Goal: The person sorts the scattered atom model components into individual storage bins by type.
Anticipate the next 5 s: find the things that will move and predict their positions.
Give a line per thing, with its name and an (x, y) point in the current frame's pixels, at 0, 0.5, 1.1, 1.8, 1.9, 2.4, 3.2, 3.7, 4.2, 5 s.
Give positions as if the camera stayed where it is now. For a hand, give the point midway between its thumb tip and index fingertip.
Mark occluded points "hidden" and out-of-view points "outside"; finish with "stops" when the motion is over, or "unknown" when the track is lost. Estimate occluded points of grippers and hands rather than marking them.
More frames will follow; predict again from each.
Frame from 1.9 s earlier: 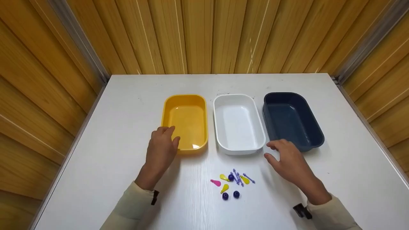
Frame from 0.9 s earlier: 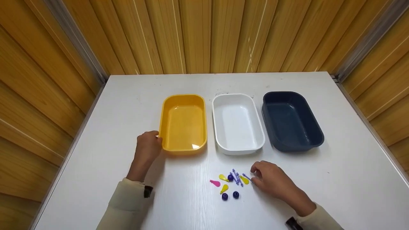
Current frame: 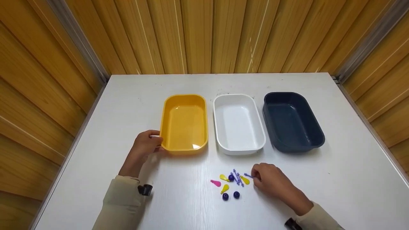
purple plastic bond stick: (249, 176) (247, 170) (242, 166) (230, 161) (227, 159) (214, 148) (204, 142) (187, 151) stops
right hand: (258, 180) (257, 175) (252, 170) (240, 164) (238, 162) (224, 150) (214, 143) (217, 144) (227, 154) (239, 169)

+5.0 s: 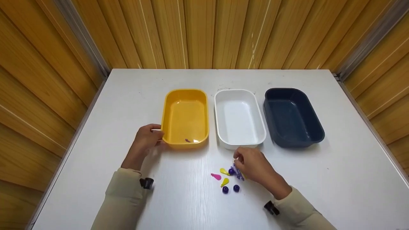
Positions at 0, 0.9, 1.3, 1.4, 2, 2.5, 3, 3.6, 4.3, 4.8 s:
purple plastic bond stick: (241, 175) (241, 175) (241, 175) (241, 175) (240, 172) (238, 172) (239, 171) (239, 166) (230, 159) (224, 152)
right hand: (239, 163) (245, 174) (246, 177) (246, 178) (246, 179) (246, 180) (247, 179) (248, 173) (238, 165) (233, 159)

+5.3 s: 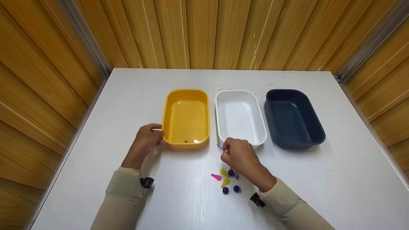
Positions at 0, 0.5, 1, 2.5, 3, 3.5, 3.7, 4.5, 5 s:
purple plastic bond stick: (220, 148) (217, 142) (209, 137) (184, 138) stops
right hand: (230, 154) (226, 149) (217, 143) (222, 150) (230, 157) (239, 164) (241, 167) (241, 174) (241, 174)

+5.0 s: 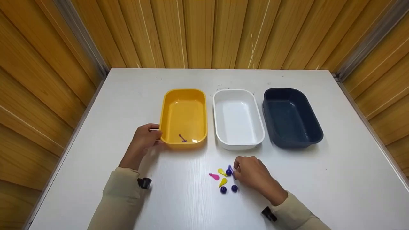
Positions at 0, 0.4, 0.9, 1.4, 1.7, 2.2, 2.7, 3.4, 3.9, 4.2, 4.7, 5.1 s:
purple plastic bond stick: (232, 169) (232, 169) (232, 169) (232, 169) (234, 164) (232, 157) (226, 151) (221, 145) (217, 141) (213, 139) (208, 137) (201, 134)
right hand: (239, 174) (239, 174) (239, 175) (240, 175) (242, 172) (240, 164) (235, 157) (230, 151) (226, 148) (222, 146) (216, 142) (210, 139)

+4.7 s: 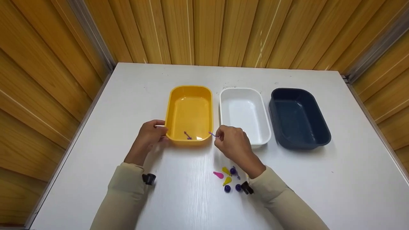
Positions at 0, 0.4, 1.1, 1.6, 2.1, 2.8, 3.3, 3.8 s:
purple plastic bond stick: (213, 135) (207, 132) (191, 136) stops
right hand: (222, 141) (216, 137) (214, 137) (222, 144) (229, 153) (240, 165) (243, 172) (242, 177)

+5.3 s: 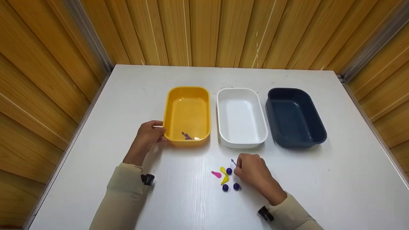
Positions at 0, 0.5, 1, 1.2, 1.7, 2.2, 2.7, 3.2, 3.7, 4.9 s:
purple plastic bond stick: (235, 163) (227, 152) (214, 138) (213, 136) (210, 134) (206, 134) (187, 132) (187, 132) (187, 132) hidden
left hand: (168, 129) (167, 129) (168, 129) (168, 129) (168, 129) (167, 129) (167, 129) (167, 127) (167, 124) (216, 136)
right hand: (243, 171) (235, 161) (222, 145) (221, 142) (218, 139) (214, 137) (218, 140) (230, 148) (234, 156) (240, 182)

